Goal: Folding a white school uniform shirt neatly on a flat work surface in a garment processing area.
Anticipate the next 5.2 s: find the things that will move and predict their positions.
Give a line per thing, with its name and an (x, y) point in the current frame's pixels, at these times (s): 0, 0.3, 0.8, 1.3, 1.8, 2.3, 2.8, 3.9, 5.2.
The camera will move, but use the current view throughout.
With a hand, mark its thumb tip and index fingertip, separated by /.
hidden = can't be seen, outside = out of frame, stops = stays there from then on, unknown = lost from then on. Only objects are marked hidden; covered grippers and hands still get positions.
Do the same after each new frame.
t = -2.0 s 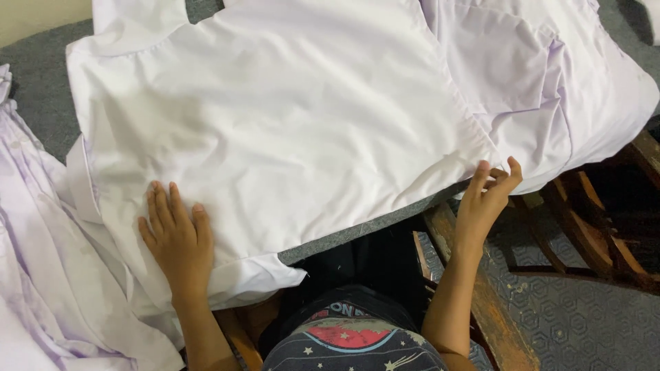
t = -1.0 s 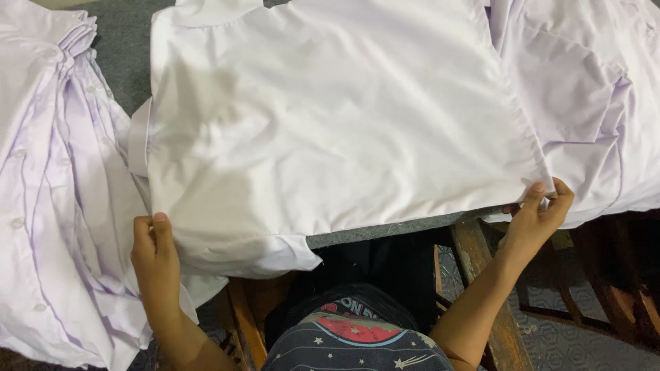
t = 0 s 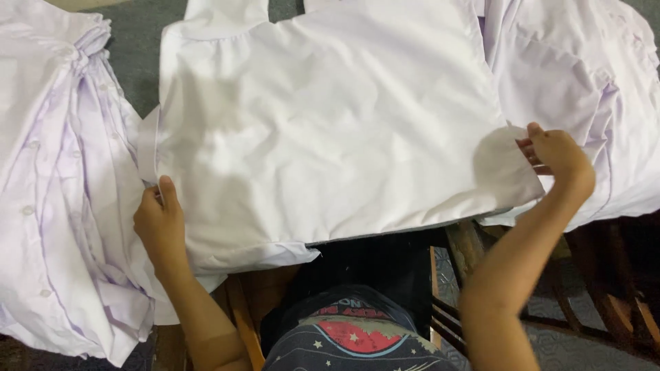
left hand: (163, 180)/(172, 199) (163, 182)/(167, 191) (161, 173)/(142, 188) (226, 66)/(220, 42) (170, 39)/(159, 51) (172, 42)/(156, 41) (168, 34)/(163, 48) (165, 36)/(154, 28) (203, 46)/(191, 25)
right hand: (528, 126)/(513, 155) (490, 142)/(523, 159) (514, 114)/(517, 118) (415, 36)/(417, 15) (416, 2)/outside outside outside outside (230, 101)/(216, 75)

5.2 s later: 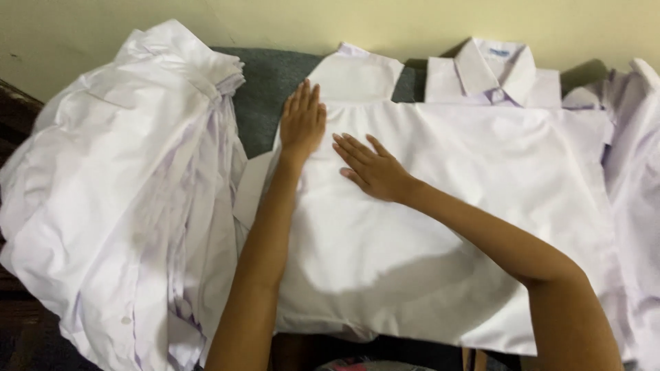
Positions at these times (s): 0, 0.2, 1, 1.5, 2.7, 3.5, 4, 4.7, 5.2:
left hand: (323, 107)/(317, 86) (323, 106)/(320, 87) (310, 250)/(308, 223) (316, 253)/(309, 223) (423, 320)/(446, 307) (283, 244)/(277, 219) (287, 245)/(280, 218) (351, 175)/(341, 148) (333, 179)/(323, 151)
right hand: (341, 170)/(334, 141) (402, 188)/(396, 163) (316, 281)/(314, 251) (500, 290)/(503, 263) (545, 339)/(558, 320) outside (473, 297)/(474, 271) (340, 218)/(338, 193) (489, 204)/(496, 176)

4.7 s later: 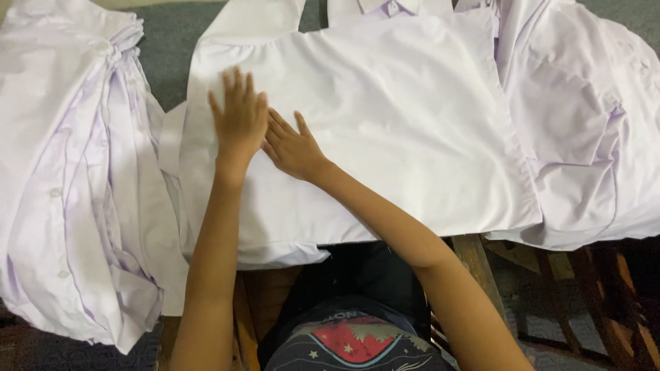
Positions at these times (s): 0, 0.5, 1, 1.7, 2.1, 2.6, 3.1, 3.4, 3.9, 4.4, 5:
left hand: (264, 98)/(250, 74) (251, 108)/(236, 83) (249, 107)/(236, 83) (245, 72)/(237, 50) (244, 71)/(236, 48) (244, 70)/(237, 48) (262, 94)/(267, 72) (268, 172)/(262, 149) (267, 174)/(261, 151) (236, 203)/(248, 186) (198, 255)/(218, 224)
right hand: (266, 144)/(259, 121) (399, 103)/(400, 75) (483, 75)/(492, 58) (279, 69)/(275, 45) (400, 42)/(400, 19) (454, 27)/(457, 11) (332, 131)/(320, 119) (281, 208)/(270, 184) (329, 220)/(319, 208) (376, 255)/(369, 214) (470, 242)/(453, 208)

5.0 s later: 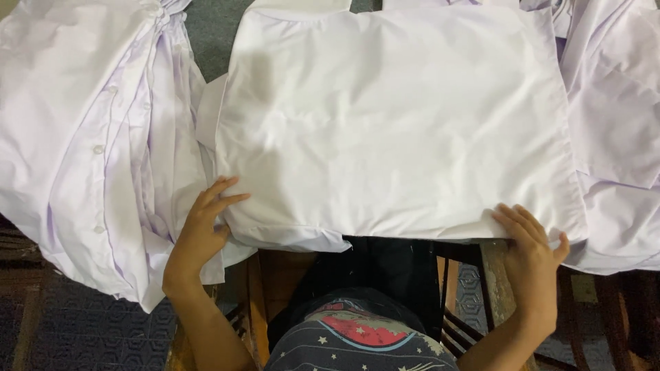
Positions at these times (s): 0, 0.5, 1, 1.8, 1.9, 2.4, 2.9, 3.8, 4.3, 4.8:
white short-sleeved uniform shirt: (392, 124) (391, 117) (390, 98) (395, 93) (391, 94) (398, 90) (402, 89) stops
left hand: (226, 225)/(249, 196) (215, 207)/(237, 189) (218, 144)/(226, 139) (231, 128)/(229, 129) (232, 127)/(228, 127) (229, 125)/(233, 130) (234, 137)/(223, 133) (350, 170)/(345, 140) (351, 171)/(345, 142) (362, 151)/(369, 135)
right hand: (506, 249)/(493, 212) (554, 231)/(554, 208) (589, 152)/(614, 149) (588, 129)/(588, 129) (605, 138)/(598, 126) (351, 166)/(321, 154) (341, 82)/(353, 73) (363, 186)/(356, 153) (481, 161)/(480, 132) (588, 133)/(584, 122)

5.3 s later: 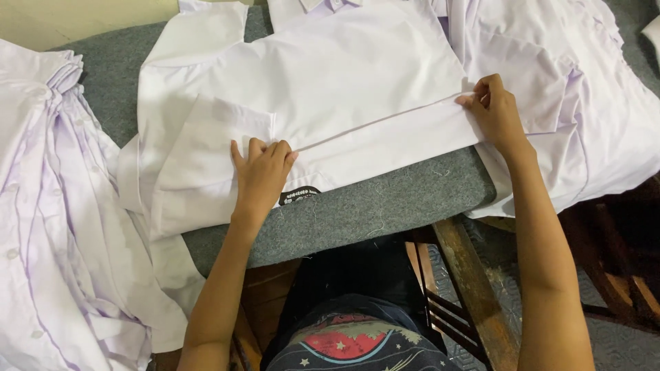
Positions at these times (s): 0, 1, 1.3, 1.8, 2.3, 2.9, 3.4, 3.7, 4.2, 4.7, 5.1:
white short-sleeved uniform shirt: (304, 111) (305, 110) (302, 111) (302, 109) (302, 109) (302, 109) (302, 109) (306, 108) (294, 111) (283, 112) (285, 112)
left hand: (295, 155)/(283, 162) (332, 179)/(333, 151) (332, 179)/(334, 151) (330, 179)/(333, 152) (182, 215)/(158, 191) (161, 231)/(146, 199) (159, 236)/(150, 201) (181, 204)/(172, 178) (197, 169)/(190, 150) (164, 182)/(168, 163) (166, 187)/(166, 159)
right hand: (460, 98)/(479, 92) (510, 109)/(502, 88) (453, 99)/(465, 94) (472, 97)/(469, 75) (254, 210)/(234, 200) (191, 196)/(166, 179) (211, 126)/(197, 103) (226, 95)/(233, 88) (212, 146)/(213, 134) (228, 203)/(216, 193) (245, 201)/(233, 195)

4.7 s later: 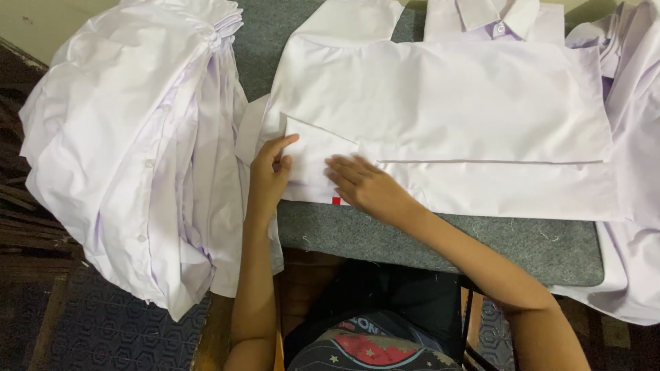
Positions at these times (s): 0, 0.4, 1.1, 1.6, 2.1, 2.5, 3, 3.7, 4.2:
left hand: (289, 150)/(296, 134) (287, 155)/(296, 130) (315, 148)/(315, 129) (332, 161)/(300, 131) (296, 172)/(294, 171) (307, 185)/(286, 172) (294, 184)/(284, 173) (259, 183)/(249, 185) (265, 192)/(249, 191)
right hand: (335, 189)/(327, 176) (349, 193)/(341, 184) (347, 198)/(341, 189) (359, 208)/(350, 191) (344, 164)/(343, 157) (288, 152)/(294, 122) (320, 119)/(318, 124) (390, 215)/(387, 195) (575, 242)/(544, 206)

